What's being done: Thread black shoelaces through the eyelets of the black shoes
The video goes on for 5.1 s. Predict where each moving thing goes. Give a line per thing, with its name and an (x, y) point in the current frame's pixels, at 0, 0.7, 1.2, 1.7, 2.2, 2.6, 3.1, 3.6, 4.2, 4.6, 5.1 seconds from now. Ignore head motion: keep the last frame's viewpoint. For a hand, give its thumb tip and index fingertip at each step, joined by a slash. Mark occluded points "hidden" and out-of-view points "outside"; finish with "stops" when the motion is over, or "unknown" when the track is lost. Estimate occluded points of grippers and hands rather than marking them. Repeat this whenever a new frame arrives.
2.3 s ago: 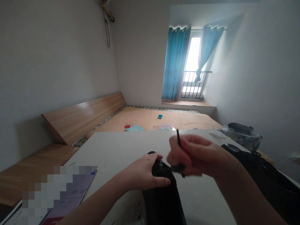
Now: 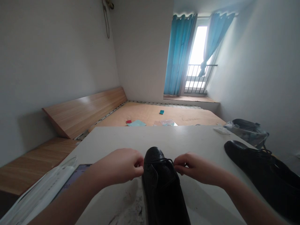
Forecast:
black leather shoe: (163, 189) (163, 189) (165, 189) (167, 190) (167, 187) (161, 184) (161, 184) (161, 184) (163, 173) (161, 165) (162, 165)
black shoelace: (162, 161) (161, 162) (164, 163) (162, 160) (169, 150) (160, 154) (156, 147) (155, 149) (174, 153) (164, 152) (163, 153)
left hand: (141, 168)/(135, 178) (147, 169)/(147, 172) (158, 168)/(153, 174) (152, 176)/(156, 173) (151, 172)/(155, 173) (154, 141)/(152, 146) (151, 136)/(151, 133) (153, 132)/(155, 136) (156, 158)/(163, 155) (155, 161)/(162, 162) (155, 161)/(161, 161)
right hand: (176, 168)/(180, 178) (174, 166)/(173, 166) (176, 167)/(170, 170) (168, 160)/(167, 165) (167, 125)/(172, 128) (160, 137)/(162, 138) (156, 138)/(158, 140) (152, 135)/(155, 138) (177, 138)/(177, 144) (175, 171)/(184, 172) (171, 171)/(179, 180)

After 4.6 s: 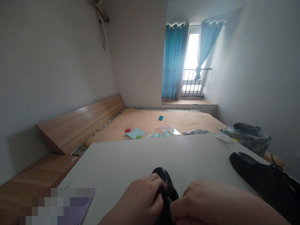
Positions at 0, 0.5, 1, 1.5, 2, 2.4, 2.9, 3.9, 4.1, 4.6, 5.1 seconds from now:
black leather shoe: (166, 201) (167, 199) (168, 199) (169, 204) outside outside outside stops
black shoelace: (170, 193) (168, 193) (170, 191) (171, 196) (170, 224) (174, 208) (170, 184) (162, 204) (160, 204) (164, 202) (166, 201)
left hand: (159, 198)/(167, 197) (158, 195)/(166, 194) (158, 196)/(166, 194) (159, 196)/(167, 195) (159, 201)/(166, 202) (155, 197)/(162, 204) (173, 202)/(178, 211) (132, 155)/(132, 170) (141, 177)/(139, 191) (145, 213)/outside (147, 212)/outside
right hand: (185, 224)/outside outside (184, 221)/outside (183, 223)/outside outside (165, 182)/(177, 200) (162, 159)/(166, 175) (185, 165)/(180, 166) (184, 172)/(183, 175) (191, 217)/(192, 222) (189, 223)/(190, 224)

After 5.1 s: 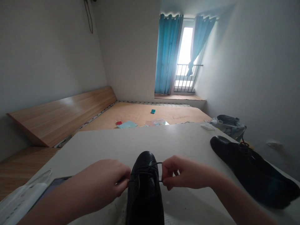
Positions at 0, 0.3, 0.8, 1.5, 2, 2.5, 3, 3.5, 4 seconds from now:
black leather shoe: (145, 191) (145, 191) (145, 191) (145, 196) (146, 197) (145, 198) (152, 199) (152, 201) (146, 210)
black shoelace: (147, 171) (148, 171) (146, 173) (145, 173) (146, 172) (148, 175) (152, 177) (153, 176) (150, 177)
left hand: (128, 180)/(122, 195) (128, 179)/(123, 193) (128, 180)/(122, 195) (132, 183)/(127, 195) (133, 182)/(133, 190) (136, 184)/(143, 185) (134, 188)/(141, 191) (134, 185)/(143, 186) (154, 172)/(154, 178)
right hand: (166, 185)/(167, 186) (167, 188)/(169, 187) (162, 188)/(165, 188) (162, 188)/(153, 180) (160, 184)/(154, 181) (155, 188)/(154, 185) (162, 189)/(159, 189) (162, 186)/(161, 191) (155, 171)/(158, 178)

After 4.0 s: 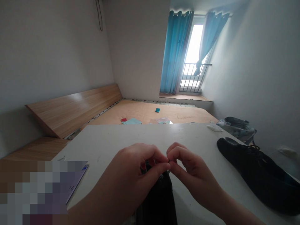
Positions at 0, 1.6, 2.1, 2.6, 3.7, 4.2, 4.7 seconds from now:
black leather shoe: (158, 195) (155, 188) (155, 190) hidden (154, 195) stops
black shoelace: (162, 167) hidden hidden (156, 147) (154, 142) (148, 154) (151, 151)
left hand: (165, 163)/(165, 168) (157, 167)/(160, 167) (152, 163)/(163, 159) unknown

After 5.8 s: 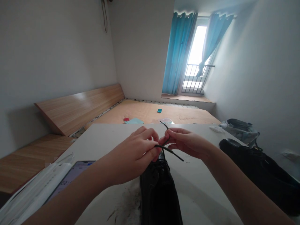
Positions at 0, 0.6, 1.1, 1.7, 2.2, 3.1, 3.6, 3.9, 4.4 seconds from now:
black shoelace: (163, 149) (164, 166) (164, 165) (165, 163) (163, 167) (166, 160) (168, 161) (167, 161) (164, 167)
left hand: (159, 148)/(156, 162) (147, 167)/(140, 160) (153, 173)/(151, 175) (164, 166)/(153, 175) (155, 172)/(144, 182) (167, 158)/(163, 169) (165, 164)/(166, 167) (163, 164)/(163, 166) (146, 174)/(145, 176)
right hand: (167, 133)/(168, 141) (171, 154)/(170, 156) (168, 160)/(172, 170) (168, 163)/(172, 168) (176, 170)/(181, 172) (166, 162)/(170, 171) (164, 165)/(166, 170) (164, 168)/(168, 169) (181, 169)/(183, 174)

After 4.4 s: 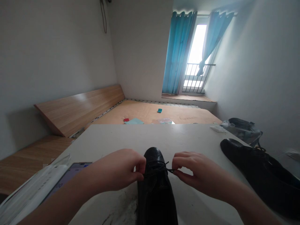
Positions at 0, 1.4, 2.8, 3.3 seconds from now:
black leather shoe: (157, 189) (157, 189) (165, 194) (168, 195)
black shoelace: (160, 169) (165, 167) (169, 168) (168, 165)
left hand: (141, 177)/(140, 179) (157, 172)/(153, 174) (155, 180)/(163, 175) (159, 175)/(164, 172)
right hand: (178, 172)/(180, 177) (171, 154)/(173, 158) (165, 171)/(165, 172) (164, 171)/(163, 170)

